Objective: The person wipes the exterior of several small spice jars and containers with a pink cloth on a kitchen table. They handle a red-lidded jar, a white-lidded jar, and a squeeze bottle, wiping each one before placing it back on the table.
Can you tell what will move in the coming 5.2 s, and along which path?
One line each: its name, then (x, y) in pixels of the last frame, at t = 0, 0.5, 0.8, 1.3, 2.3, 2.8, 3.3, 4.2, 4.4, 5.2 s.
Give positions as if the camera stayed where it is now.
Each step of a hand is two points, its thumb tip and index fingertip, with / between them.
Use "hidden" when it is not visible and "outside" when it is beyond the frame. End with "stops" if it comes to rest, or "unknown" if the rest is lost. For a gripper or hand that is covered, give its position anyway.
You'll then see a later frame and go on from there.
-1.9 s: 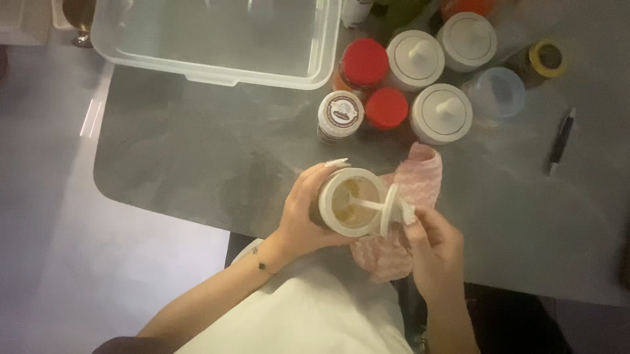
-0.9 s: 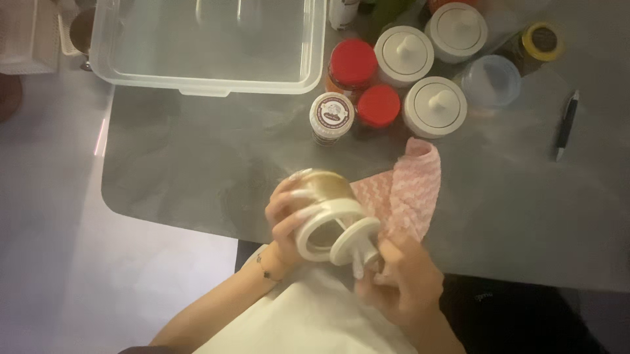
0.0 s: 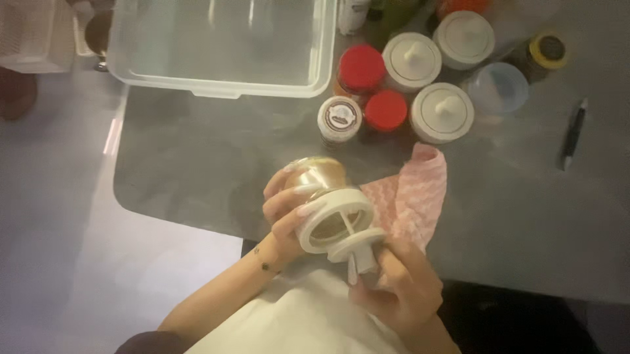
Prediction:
glass seasoning jar with white rim: (327, 202) (327, 200) (336, 200) (340, 204) (343, 202) (345, 207) (344, 202) (343, 197) (349, 207) (365, 204)
white knobbed lid with attached spoon: (357, 246) (355, 220) (364, 205) (361, 209) (364, 205) (368, 209) (376, 201) (383, 192) (379, 197) (385, 200)
left hand: (358, 228)/(313, 207) (346, 210)/(322, 173) (350, 212)/(326, 177) (356, 216)/(338, 184) (362, 226)/(330, 171) (364, 234)/(328, 172) (371, 227)/(329, 167) (363, 233)/(340, 166) (362, 247)/(355, 173) (374, 244)/(373, 172)
right hand: (353, 273)/(372, 259) (357, 242)/(370, 232) (361, 223)/(375, 217) (365, 228)/(376, 229) (372, 221)/(380, 229) (378, 208)/(384, 231) (395, 203)/(373, 203) (393, 214)/(396, 196) (395, 213)/(394, 187) (402, 208)/(390, 186)

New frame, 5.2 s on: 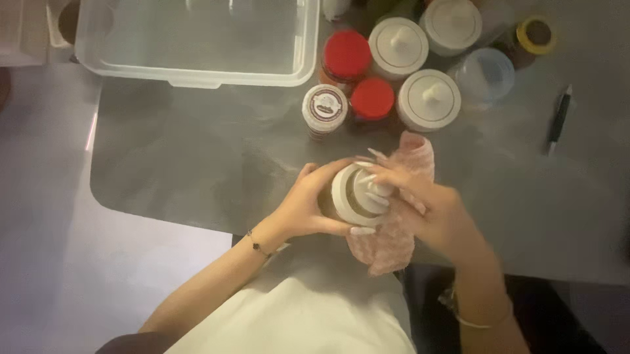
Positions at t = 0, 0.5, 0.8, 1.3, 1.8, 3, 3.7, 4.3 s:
white knobbed lid with attached spoon: (372, 190) (381, 182) (371, 192) (358, 192) stops
left hand: (362, 234)/(361, 161) (358, 228)/(361, 160) (356, 232)/(359, 164) (349, 228)/(353, 162) (350, 228)/(352, 162) (353, 232)/(352, 161) (361, 229)/(359, 157) (360, 235)/(354, 157)
right hand: (390, 197)/(377, 176) (398, 195)/(384, 173) (389, 204)/(367, 174) (370, 206)/(363, 186) (371, 199)/(357, 177) (365, 200)/(355, 173) (369, 194)/(359, 166) (367, 196)/(363, 172)

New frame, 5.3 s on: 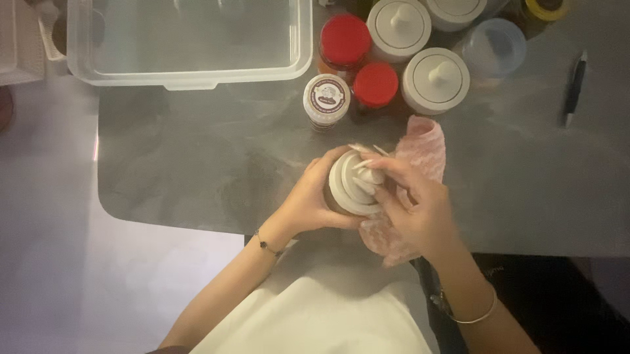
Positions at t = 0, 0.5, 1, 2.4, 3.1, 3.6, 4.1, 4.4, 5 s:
glass seasoning jar with white rim: (355, 185) (355, 186) (355, 185) (342, 200) (346, 185) (359, 188) stops
white knobbed lid with attached spoon: (364, 179) (364, 183) (364, 181) (402, 198) (397, 199) (385, 193) (386, 196) (394, 186) (381, 192)
left hand: (371, 224)/(361, 150) (364, 223)/(361, 154) (363, 223)/(364, 153) (369, 219)/(349, 177) (361, 199)/(356, 175) (381, 212)/(362, 157) (373, 219)/(364, 161) (375, 219)/(360, 155) (378, 218)/(360, 150)
right hand: (375, 188)/(369, 162) (379, 190)/(355, 171) (369, 188)/(365, 168) (404, 210)/(417, 189) (398, 218)/(417, 200) (391, 205)/(402, 190) (395, 200)/(391, 200) (401, 192)/(407, 183) (388, 200)/(391, 200)

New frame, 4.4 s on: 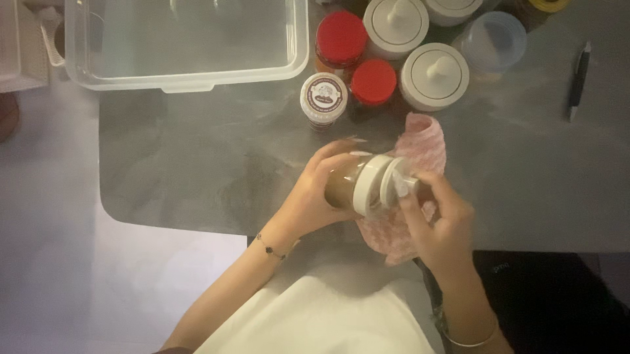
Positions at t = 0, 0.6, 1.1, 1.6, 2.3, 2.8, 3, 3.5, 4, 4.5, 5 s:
glass seasoning jar with white rim: (359, 184) (360, 184) (353, 175) (347, 171) (343, 168) (345, 166) (343, 169) (347, 172) (357, 179) (350, 178) (352, 179)
white knobbed lid with attached spoon: (396, 182) (383, 188) (387, 174) (381, 165) (361, 159) (369, 162) (379, 146) (388, 143) (392, 161) (391, 155) (378, 173)
left hand: (378, 216)/(361, 152) (380, 214)/(360, 146) (371, 210)/(345, 136) (367, 203)/(343, 134) (363, 203)/(333, 129) (360, 201)/(335, 133) (359, 204)/(339, 135) (362, 207)/(342, 136) (368, 215)/(353, 143) (365, 216)/(351, 141) (364, 215)/(348, 143)
right hand: (403, 188)/(409, 179) (390, 197)/(393, 196) (394, 176)/(400, 181) (387, 173)/(391, 170) (375, 164)/(378, 154) (377, 166)/(384, 158) (386, 152)/(396, 143) (398, 149)/(401, 139) (399, 160)/(404, 161) (391, 165)/(404, 156) (387, 175)/(393, 180)

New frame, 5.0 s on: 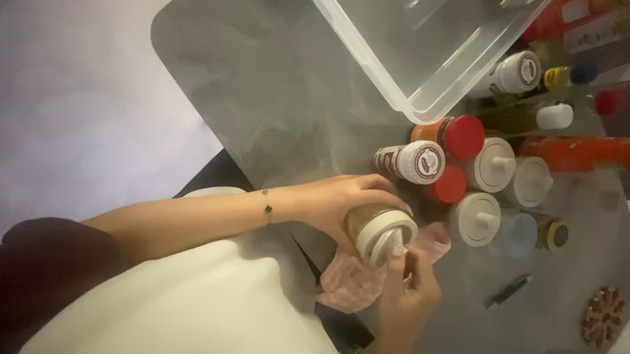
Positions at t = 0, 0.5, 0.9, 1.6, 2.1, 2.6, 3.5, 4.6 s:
glass seasoning jar with white rim: (379, 231) (382, 226) (383, 226) (381, 225) (381, 214) (367, 213) (382, 251) (524, 287)
white knobbed lid with attached spoon: (391, 242) (402, 241) (401, 235) (393, 231) (398, 221) (396, 198) (404, 257) (543, 294)
left hand: (358, 262)/(405, 208) (363, 259)/(407, 201) (362, 258)/(407, 202) (363, 260)/(407, 202) (369, 251)/(401, 187) (369, 214)/(403, 177) (367, 267)/(407, 198) (388, 221)/(391, 230)
right hand: (398, 252)/(394, 256) (407, 246)/(409, 251) (402, 240)/(410, 250) (394, 238)/(397, 248) (397, 238)/(412, 233) (338, 237)/(402, 214) (344, 271)/(403, 209) (514, 265)/(552, 303)

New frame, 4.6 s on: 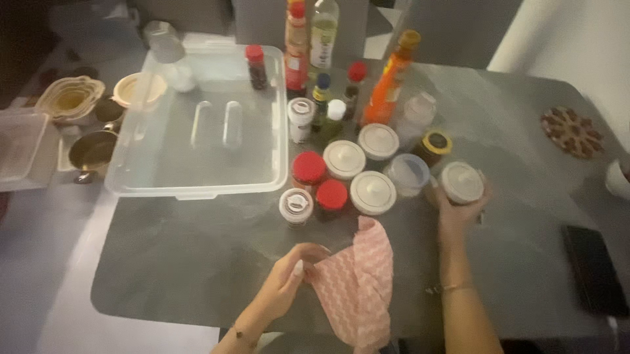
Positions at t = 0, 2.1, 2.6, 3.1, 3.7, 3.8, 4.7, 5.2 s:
small red-capped spice bottle with dark label: (257, 68) (157, 94) (214, 196) (265, 220) (338, 260) (340, 261) (336, 268) (340, 267)
left hand: (301, 259)/(325, 256) (115, 75)/(162, 70) (157, 188)/(210, 152) (291, 247)/(270, 202) (334, 278)/(328, 247) (336, 283)/(330, 248) (303, 271)/(326, 244) (282, 246)/(301, 250)

